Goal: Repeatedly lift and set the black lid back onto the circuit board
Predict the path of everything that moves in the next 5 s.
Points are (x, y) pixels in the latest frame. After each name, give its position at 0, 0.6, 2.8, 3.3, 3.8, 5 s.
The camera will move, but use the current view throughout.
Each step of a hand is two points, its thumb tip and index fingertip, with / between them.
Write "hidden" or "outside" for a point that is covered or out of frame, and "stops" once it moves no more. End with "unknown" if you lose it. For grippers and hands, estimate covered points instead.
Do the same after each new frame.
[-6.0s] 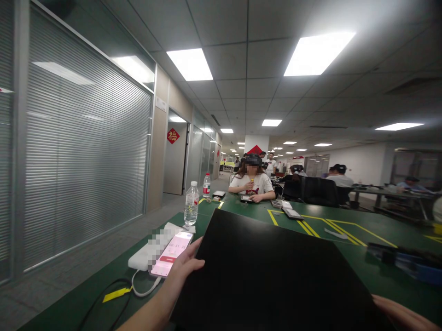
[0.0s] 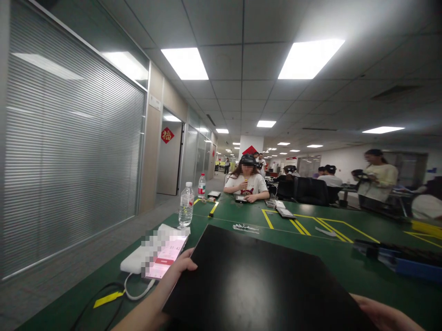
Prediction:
left hand: (198, 266)/(204, 250) (199, 263)/(198, 248) (203, 279)/(203, 265) (207, 273)/(207, 261) (209, 273)/(210, 260) (210, 263)/(210, 255)

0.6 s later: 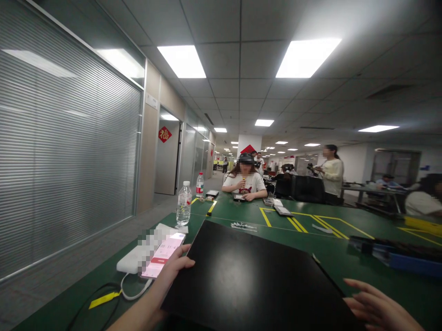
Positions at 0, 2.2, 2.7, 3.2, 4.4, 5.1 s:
flat black rectangular lid panel: (254, 276) (261, 280) (261, 277) (262, 281) (263, 277) (261, 282)
left hand: (195, 261)/(196, 247) (200, 277)/(201, 264) (205, 271)/(204, 259) (206, 271)/(207, 258) (207, 261)/(208, 254) (199, 279)/(203, 268)

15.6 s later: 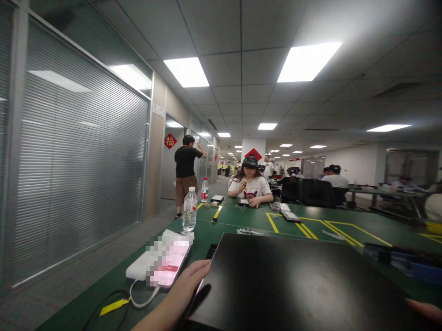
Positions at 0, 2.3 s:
left hand: (212, 262)/(217, 263) (197, 301)/(219, 295)

